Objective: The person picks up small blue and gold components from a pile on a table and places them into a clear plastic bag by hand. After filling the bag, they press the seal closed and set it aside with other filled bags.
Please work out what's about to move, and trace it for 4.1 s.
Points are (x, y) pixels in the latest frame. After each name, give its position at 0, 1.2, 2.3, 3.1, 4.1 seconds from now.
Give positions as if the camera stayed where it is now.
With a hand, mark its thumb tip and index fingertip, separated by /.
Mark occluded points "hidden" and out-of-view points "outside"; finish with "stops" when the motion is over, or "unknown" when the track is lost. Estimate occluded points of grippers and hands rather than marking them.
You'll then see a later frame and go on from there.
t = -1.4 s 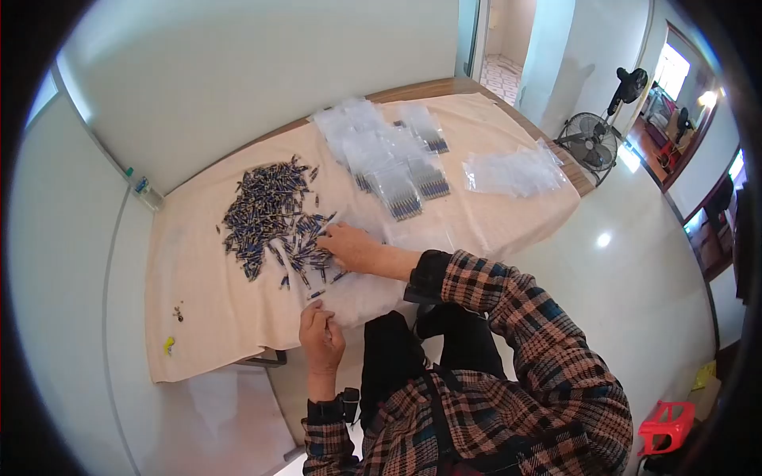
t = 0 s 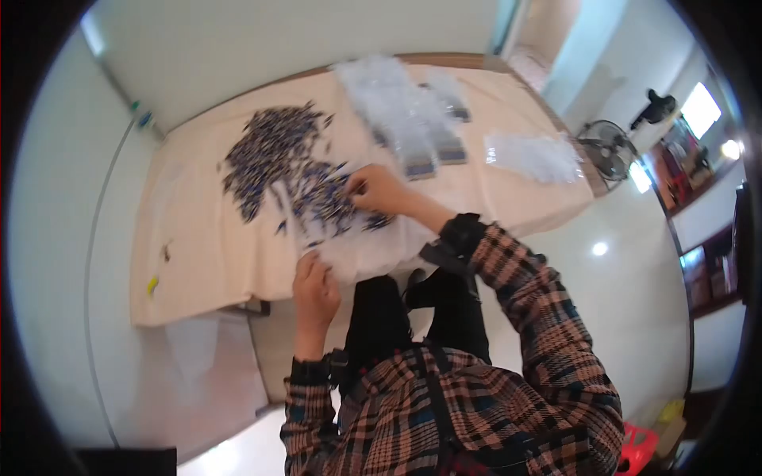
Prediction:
bunch of blue and gold components: hidden hidden (375, 206) (373, 206) (421, 222)
left hand: (327, 271)/(330, 266) (326, 272)/(327, 266) (325, 273)/(327, 265) (359, 251)/(360, 244) (411, 223)/(414, 234)
right hand: (355, 197)/(352, 193) (388, 206)/(380, 192) (374, 210)/(370, 197) (374, 211)/(369, 207) (425, 228)/(430, 221)

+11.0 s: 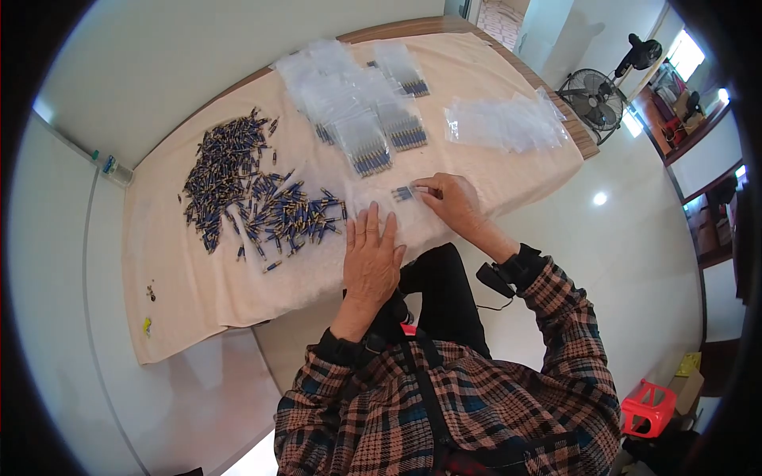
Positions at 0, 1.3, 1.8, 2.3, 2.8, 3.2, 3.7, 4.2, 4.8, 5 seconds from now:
bunch of blue and gold components: hidden hidden (311, 215) (311, 207) (311, 227) (315, 237) (312, 230) (315, 238) (311, 248) (320, 246)
left hand: (399, 246)/(394, 215) (304, 249)/(302, 231) (286, 248)/(278, 229) (285, 247)/(277, 229) (299, 229)/(297, 219) (307, 240)/(311, 237) (306, 236)/(309, 237) (309, 243)/(313, 242) (317, 254)/(321, 261) (324, 256)/(330, 264)
right hand: (421, 196)/(419, 185) (328, 207)/(322, 196) (313, 223)/(312, 213) (310, 212)/(317, 219) (315, 230)/(321, 238) (318, 232)/(315, 228) (315, 219)/(309, 214) (314, 232)/(314, 229) (312, 245)/(312, 238) (320, 244)/(318, 233)

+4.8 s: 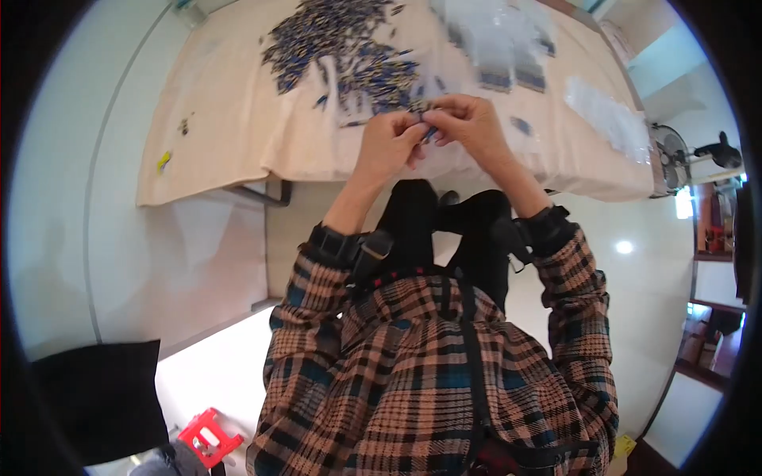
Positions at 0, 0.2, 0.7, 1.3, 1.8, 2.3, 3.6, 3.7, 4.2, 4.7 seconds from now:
bunch of blue and gold components: (421, 118) (433, 120) (435, 125) (429, 123) (439, 131) (446, 138) (545, 139) (543, 138) (525, 133) (525, 132)
left hand: (425, 127)/(424, 136) (433, 131)/(432, 143) (432, 133)/(433, 141) (427, 128)/(428, 137) (435, 136)/(439, 143) (441, 146)/(445, 153) (507, 146)/(515, 136) stops
right hand: (429, 114)/(427, 110) (438, 116)/(435, 108) (445, 120)/(442, 112) (448, 141)/(448, 134) (452, 135)/(446, 128) (455, 140)/(448, 131) (555, 139)/(549, 137) (551, 138)/(546, 136) (538, 141)/(537, 128) (535, 142)/(539, 133)

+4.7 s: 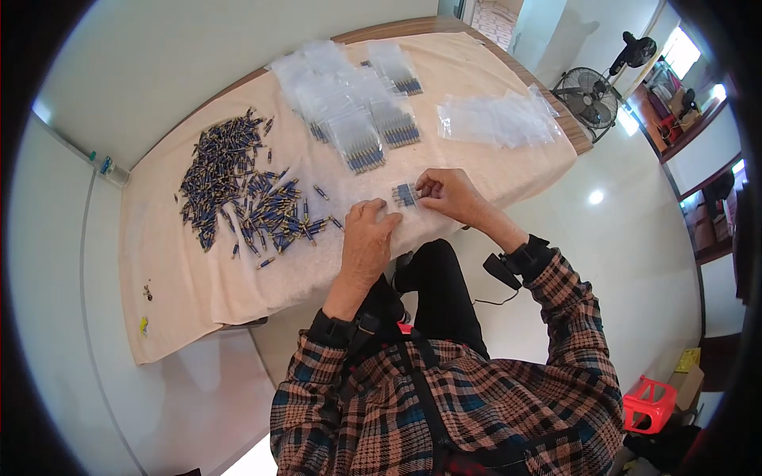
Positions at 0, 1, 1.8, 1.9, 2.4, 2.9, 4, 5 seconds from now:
bunch of blue and gold components: hidden hidden (316, 233) (314, 235) (314, 237) (310, 242) (327, 260) (323, 253)
left hand: (390, 227)/(397, 215) (305, 241)/(303, 227) (272, 242)/(264, 232) (273, 242)/(265, 232) (274, 246)/(270, 239) (298, 255)/(301, 247) (320, 267)/(325, 270) (318, 257)/(327, 257)
right hand: (422, 201)/(421, 190) (391, 198)/(392, 191) (318, 239)/(316, 227) (318, 240)/(316, 230) (318, 241)/(315, 232) (313, 248)/(309, 245) (335, 265)/(329, 247) (331, 250)/(325, 243)

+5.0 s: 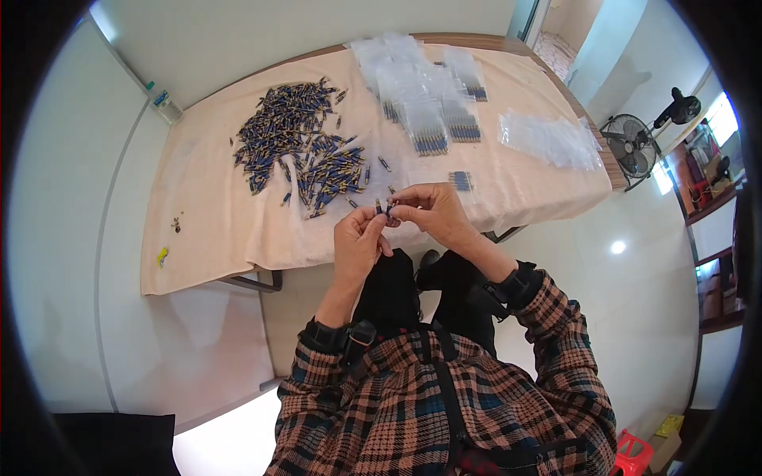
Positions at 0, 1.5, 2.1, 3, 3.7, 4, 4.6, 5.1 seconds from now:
bunch of blue and gold components: (386, 211) (497, 199) (478, 190) (479, 189) (465, 197) stops
left hand: (380, 213)/(386, 217) (436, 210)/(439, 201) (439, 211)/(442, 201) (439, 215)/(451, 201) (440, 216)/(453, 202) (440, 216)/(451, 205) (437, 230)/(448, 216) (434, 233)/(444, 218)
right hand: (395, 208)/(390, 202) (508, 199)/(505, 197) (489, 186)/(486, 185) (490, 184)/(487, 185) (478, 199)/(479, 196) (480, 202)/(479, 194) (462, 187)/(463, 180) (391, 188)/(390, 181)

